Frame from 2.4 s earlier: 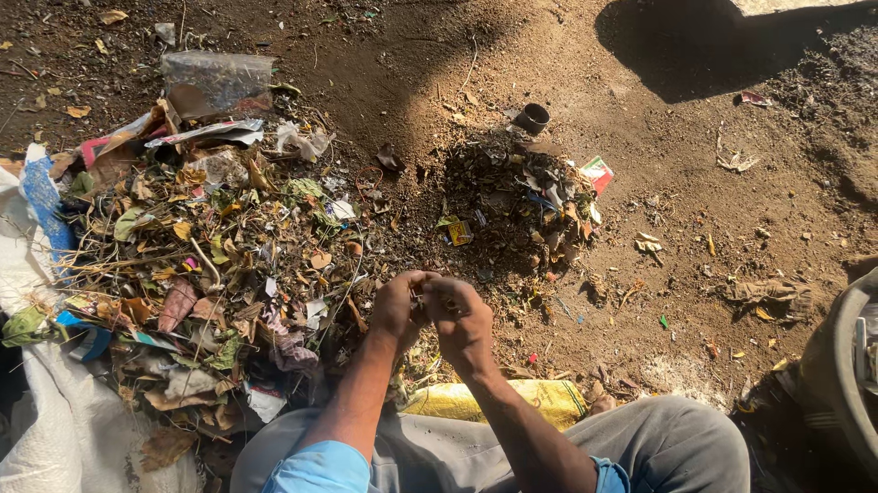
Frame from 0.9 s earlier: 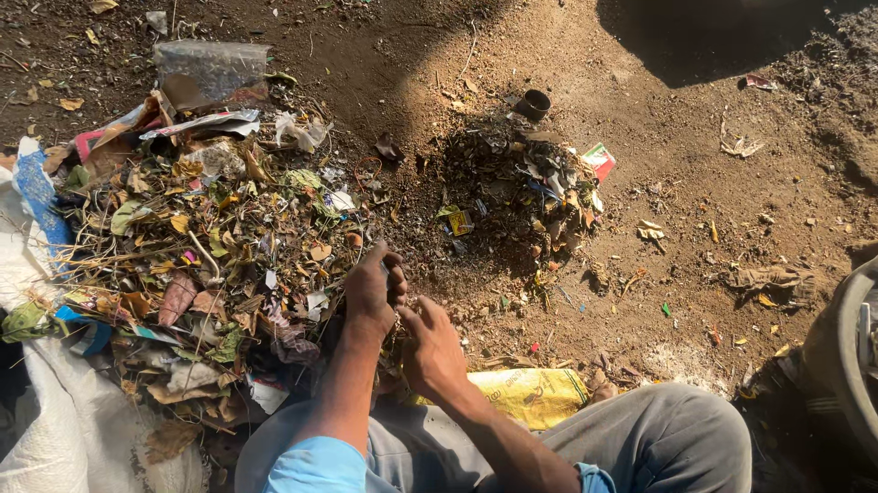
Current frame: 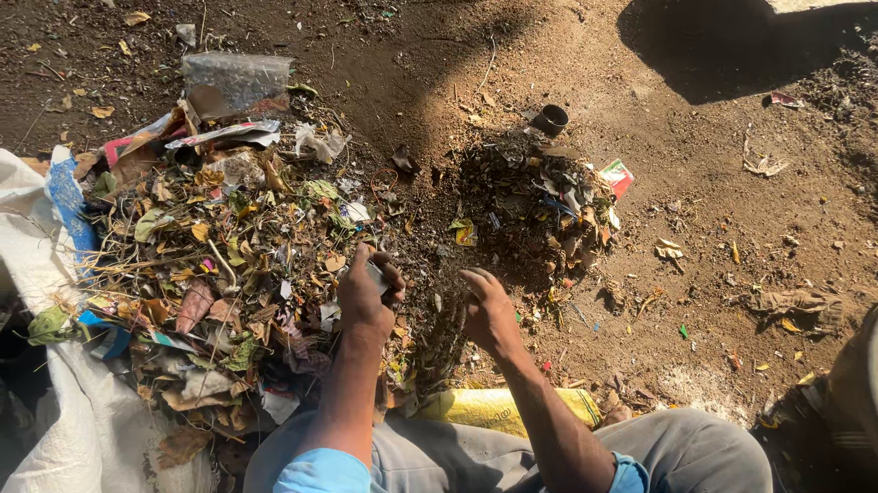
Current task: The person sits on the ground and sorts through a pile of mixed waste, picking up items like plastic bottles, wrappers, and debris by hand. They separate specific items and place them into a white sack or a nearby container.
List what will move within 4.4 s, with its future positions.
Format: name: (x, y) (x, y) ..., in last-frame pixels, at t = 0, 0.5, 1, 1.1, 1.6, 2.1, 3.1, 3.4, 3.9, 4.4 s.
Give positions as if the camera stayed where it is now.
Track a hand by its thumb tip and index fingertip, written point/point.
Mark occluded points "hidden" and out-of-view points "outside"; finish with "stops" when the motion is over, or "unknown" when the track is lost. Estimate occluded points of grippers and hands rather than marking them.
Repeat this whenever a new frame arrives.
flat grey-white shard: (376, 278) (395, 286) (397, 284) (396, 281) (352, 284) (344, 285) (381, 285) (381, 285) (384, 288) (403, 291)
left hand: (361, 246)/(385, 258) (386, 255)/(409, 264) (399, 263)/(407, 273) (397, 262)/(406, 272) (347, 250)/(359, 259) (329, 247)/(346, 255) (373, 248)/(384, 255) (377, 250)/(385, 257) (386, 255)/(393, 261) (403, 257)/(418, 270)
right hand: (467, 294)/(458, 275) (464, 290)/(466, 284) (457, 288)/(454, 286) (465, 302)/(462, 297) (404, 312)/(411, 280) (423, 306)/(434, 281) (474, 300)/(491, 267) (492, 243)/(519, 222) (508, 285)/(506, 267) (493, 317)/(502, 309)

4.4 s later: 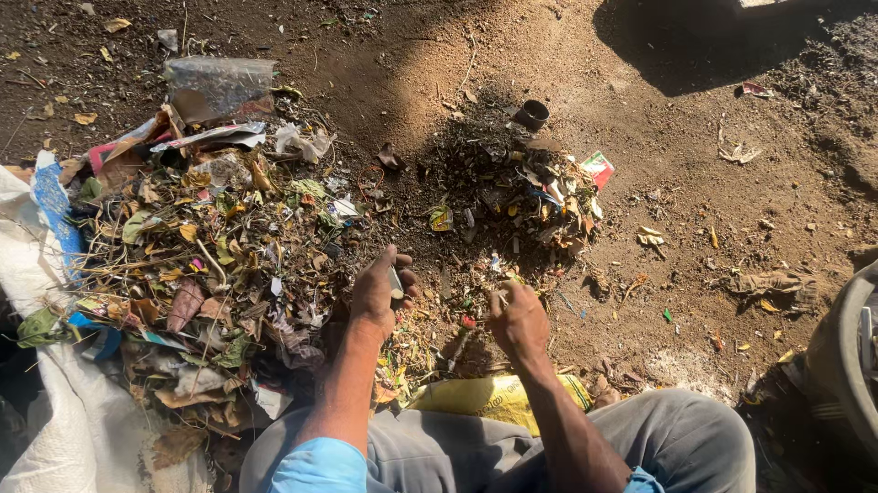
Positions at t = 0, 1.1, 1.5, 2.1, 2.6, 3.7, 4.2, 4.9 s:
flat grey-white shard: (394, 282) (409, 299) (407, 295) (412, 293) (402, 289) (402, 287) (413, 290) (413, 296)
red bottle cap: (466, 322) (466, 322) (466, 322) (405, 301) hidden (396, 300) (402, 305) (410, 312)
narrow clear plastic piece: hidden hidden (448, 289) (448, 289) hidden (473, 278) hidden hidden
left hand: (393, 248)/(408, 262) (413, 261)/(425, 279) (412, 262)/(419, 276) (417, 262)/(427, 278) (403, 258)/(411, 272) (403, 258)/(412, 270) (415, 258)/(422, 269) (419, 264)/(428, 277)
right hand: (484, 307)/(493, 299) (455, 308)/(462, 303) (478, 302)/(479, 297) (476, 288)/(477, 272) (473, 310)/(467, 289) (486, 289)/(486, 288) (715, 333)/(710, 323) (495, 353)/(498, 353)

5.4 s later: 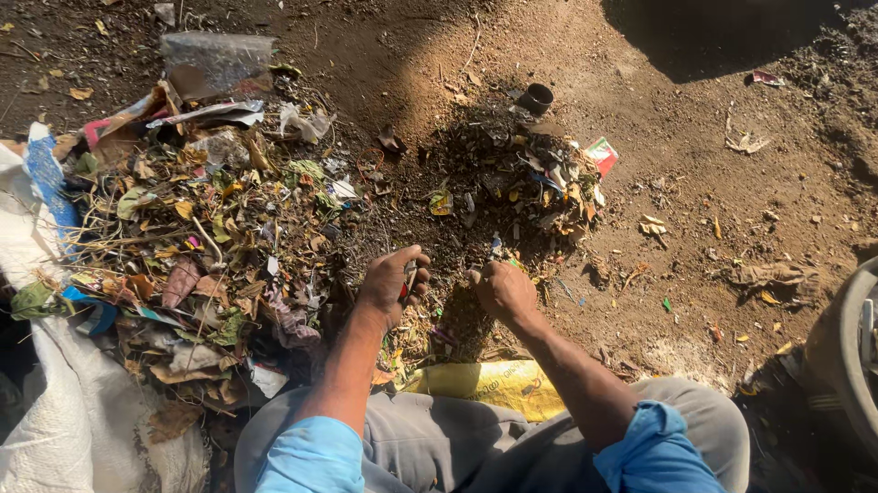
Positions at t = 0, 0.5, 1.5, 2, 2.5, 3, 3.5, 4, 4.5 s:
flat grey-white shard: (410, 275) (406, 269) (397, 269) (396, 264) (397, 266) (393, 265) stops
red bottle cap: (405, 290) (401, 288) (395, 287) (395, 284) (396, 286) (392, 284) (387, 282) stops
small white and blue plastic scraps: (497, 246) (490, 244) (487, 257) (486, 249) (462, 278) (476, 244) (443, 293) (457, 323) (494, 264)
left hand: (415, 246)/(424, 261) (407, 242)/(423, 255) (400, 242)/(410, 253) (399, 241)/(409, 252) (399, 241)/(409, 253) (396, 241)/(407, 251) (392, 237)/(402, 247) stops
right hand: (474, 277)/(485, 283) (478, 248)/(480, 242) (478, 260)/(492, 269) (479, 258)/(478, 259) (459, 286)/(463, 287) (474, 257)/(467, 245) (456, 302)/(437, 286) (474, 317)/(466, 287) (494, 258)/(498, 265)

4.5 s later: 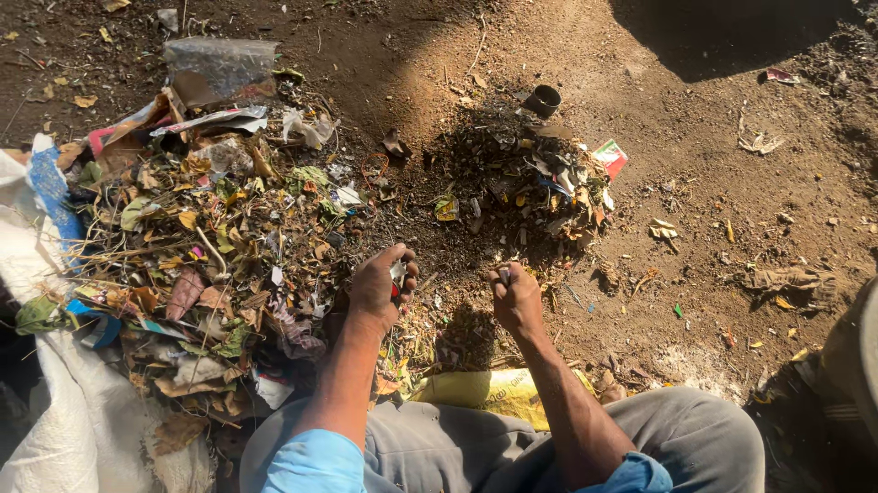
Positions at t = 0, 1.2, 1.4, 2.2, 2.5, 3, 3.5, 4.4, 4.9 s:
small white and blue plastic scraps: (503, 274) (823, 309) outside hidden hidden hidden hidden hidden hidden

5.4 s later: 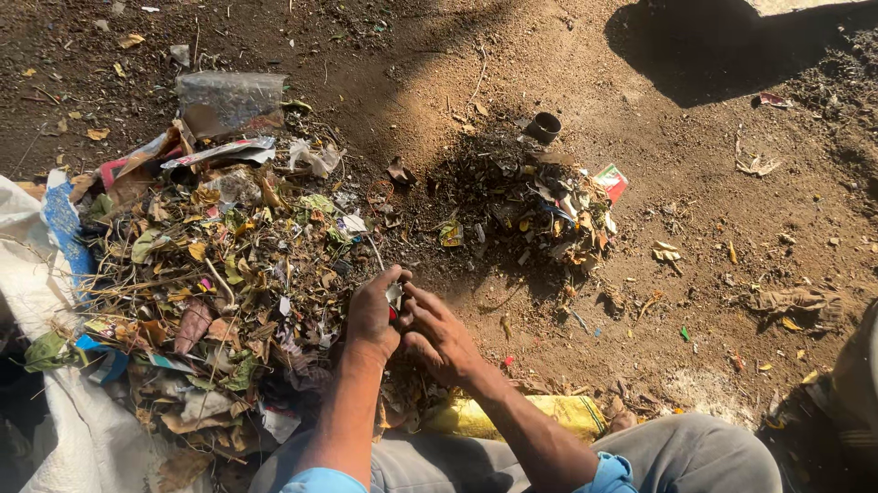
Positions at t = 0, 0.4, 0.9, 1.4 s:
dirty clear plastic strip: (479, 233) (473, 234) (453, 268) (492, 285)
right hand: (416, 330)/(414, 299) (467, 252)/(490, 246) (469, 291)/(475, 282) (500, 285)/(492, 278)

